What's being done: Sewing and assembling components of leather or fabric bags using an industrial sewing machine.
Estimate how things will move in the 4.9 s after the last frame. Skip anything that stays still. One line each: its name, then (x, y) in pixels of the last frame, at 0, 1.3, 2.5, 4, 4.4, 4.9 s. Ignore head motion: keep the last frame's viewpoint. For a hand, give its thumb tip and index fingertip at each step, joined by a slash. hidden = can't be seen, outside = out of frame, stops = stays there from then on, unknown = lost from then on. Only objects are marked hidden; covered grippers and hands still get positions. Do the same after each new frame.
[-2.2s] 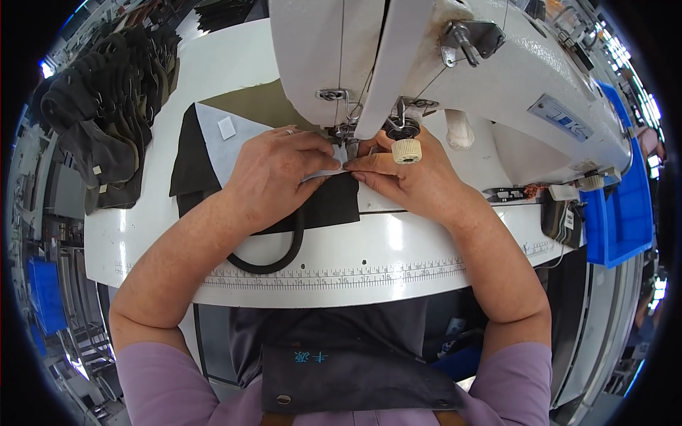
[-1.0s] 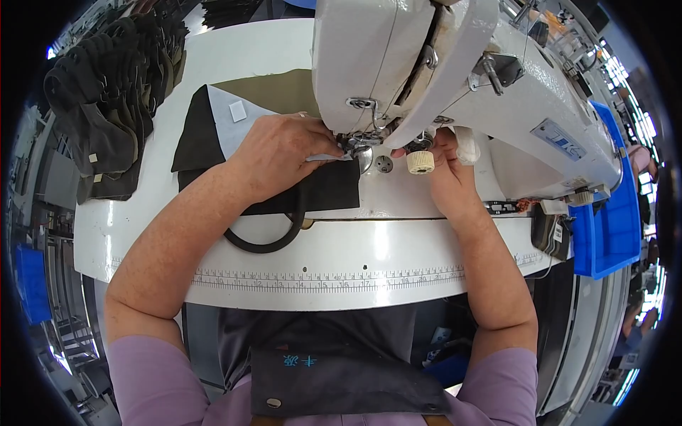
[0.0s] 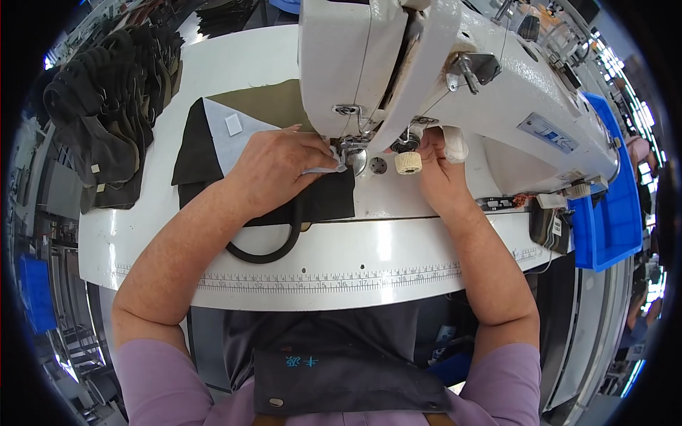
dark olive bag panel with handle and grey lining: (264, 158) (246, 164) (275, 245) (312, 289) (294, 313) (294, 340)
left hand: (319, 174)/(333, 165) (279, 170)/(291, 163) (241, 287)/(244, 291) (333, 217)/(329, 196) (287, 259)/(278, 246) (306, 317)/(280, 300)
right hand: (407, 132)/(399, 140) (344, 146)/(358, 150) (279, 234)/(275, 211) (351, 218)/(350, 201) (307, 240)/(309, 225) (307, 285)/(305, 275)

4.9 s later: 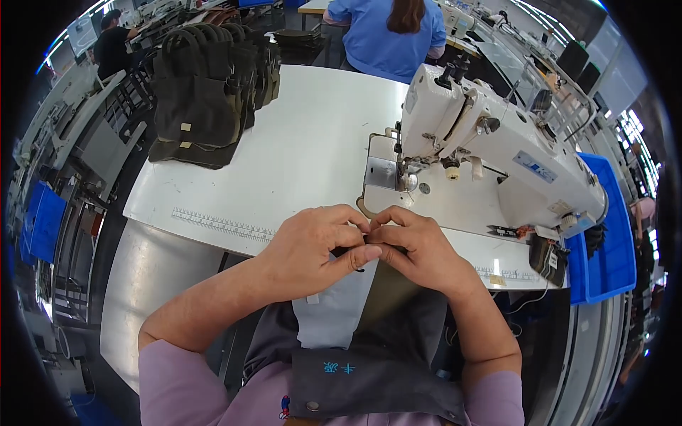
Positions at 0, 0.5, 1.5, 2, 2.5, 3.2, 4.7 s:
dark olive bag panel with handle and grey lining: (352, 293) (352, 302) (335, 295) (329, 277) (333, 278) (323, 280) (325, 233)
left hand: (372, 267)/(352, 255) (343, 276)/(340, 261) (325, 264)/(317, 261) (302, 259)/(297, 257) (305, 257)/(300, 254) (308, 254)/(309, 243) (375, 209)/(379, 197)
right hand: (372, 250)/(372, 243) (368, 274)/(370, 269) (353, 278)/(360, 275) (348, 267)/(355, 262) (349, 268)/(359, 268) (343, 271)/(359, 272) (385, 248)/(383, 231)

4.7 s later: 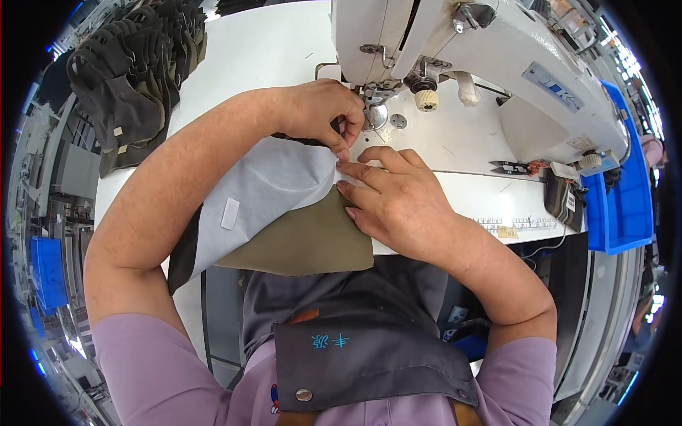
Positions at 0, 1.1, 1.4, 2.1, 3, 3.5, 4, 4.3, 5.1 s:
dark olive bag panel with handle and grey lining: (279, 204) (295, 181) (300, 164) (301, 158) (301, 161) (302, 160) (299, 153) (299, 136) (293, 94)
left hand: (340, 159)/(342, 144) (329, 158)/(345, 131) (337, 142)/(350, 118) (334, 135)/(351, 112) (336, 135)/(351, 113) (338, 131)/(353, 109) (339, 130)/(349, 117) (338, 114)/(347, 107) (351, 127)/(352, 118)
right hand: (357, 210)/(351, 189) (372, 174)/(363, 154) (377, 160)/(367, 138) (375, 160)/(368, 135) (375, 156)/(370, 134) (376, 152)/(371, 130) (376, 153)/(373, 135) (374, 139)/(374, 120) (384, 137)/(379, 119)

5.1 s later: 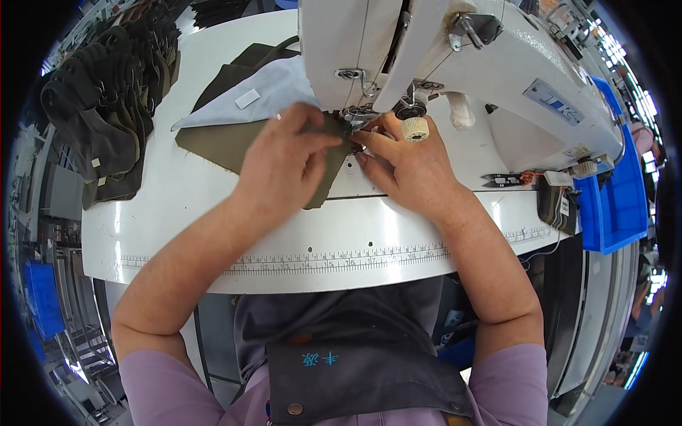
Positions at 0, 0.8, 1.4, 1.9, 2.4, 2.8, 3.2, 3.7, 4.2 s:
dark olive bag panel with handle and grey lining: (264, 119) (264, 96) (267, 91) (260, 76) (225, 144) (242, 213) (243, 212) (240, 250) (262, 238)
left hand: (329, 151)/(330, 140) (305, 144)/(327, 137) (310, 132)/(328, 128) (295, 109)/(295, 97) (249, 173)/(240, 167) (236, 195)/(204, 154) (244, 172)/(221, 152) (313, 344)/(312, 299) (231, 232)/(185, 181)
right hand: (364, 159)/(359, 139) (355, 172)/(350, 149) (407, 110)/(402, 111) (390, 128)/(384, 137) (362, 153)/(372, 157) (335, 196)/(322, 169) (331, 209)/(321, 178) (350, 213)/(301, 199) (360, 231)/(334, 178)

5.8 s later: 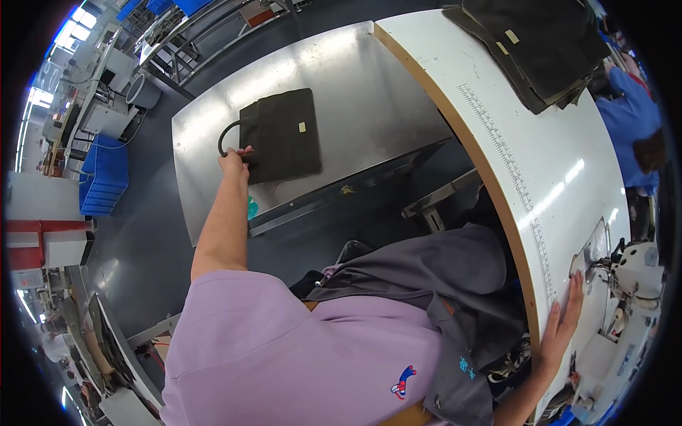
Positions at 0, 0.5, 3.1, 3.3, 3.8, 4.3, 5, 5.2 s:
dark olive bag panel with handle and grey lining: (277, 136) (350, 256) stops
dark olive bag panel with handle and grey lining: (538, 32) (538, 32) (538, 32) (538, 32) (538, 32) (530, 23) (521, 21) (513, 15)
left hand: (226, 146)/(228, 149) (280, 210)/(273, 196) (373, 219)/(394, 209) (377, 215)/(394, 201) (387, 222)/(400, 210) (590, 81)/(564, 44) (568, 45)/(555, 36) (555, 43)/(541, 46)

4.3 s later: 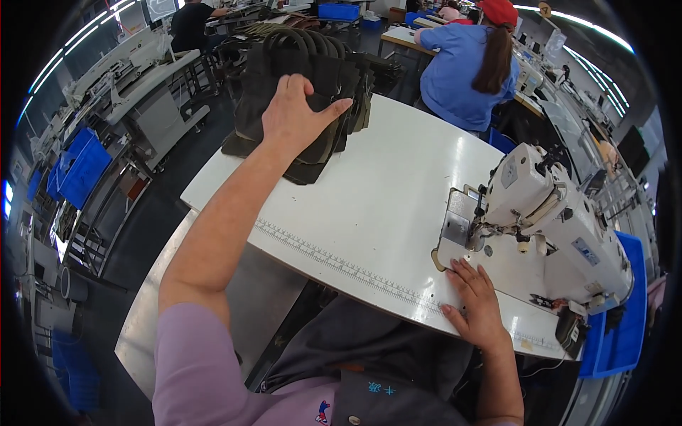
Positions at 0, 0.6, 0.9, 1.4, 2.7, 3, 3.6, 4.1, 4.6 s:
dark olive bag panel with handle and grey lining: (279, 106) (282, 105) (275, 104) (268, 98) (403, 315) (406, 313) (415, 320) (421, 331) (414, 339)
left hand: (346, 107)/(309, 98) (321, 90)/(308, 93) (310, 100)/(305, 112) (260, 88)/(269, 88) (424, 267)/(427, 245) (443, 282)/(437, 272) (440, 283)/(443, 278) (442, 297)/(444, 273) (425, 309)/(431, 297)
right hand: (443, 307)/(452, 272) (421, 289)/(420, 253) (361, 201)/(356, 161) (333, 140)/(318, 119) (453, 297)/(464, 273) (457, 299)/(471, 275) (460, 315)/(477, 288) (458, 304)/(469, 301) (445, 315)/(451, 310)

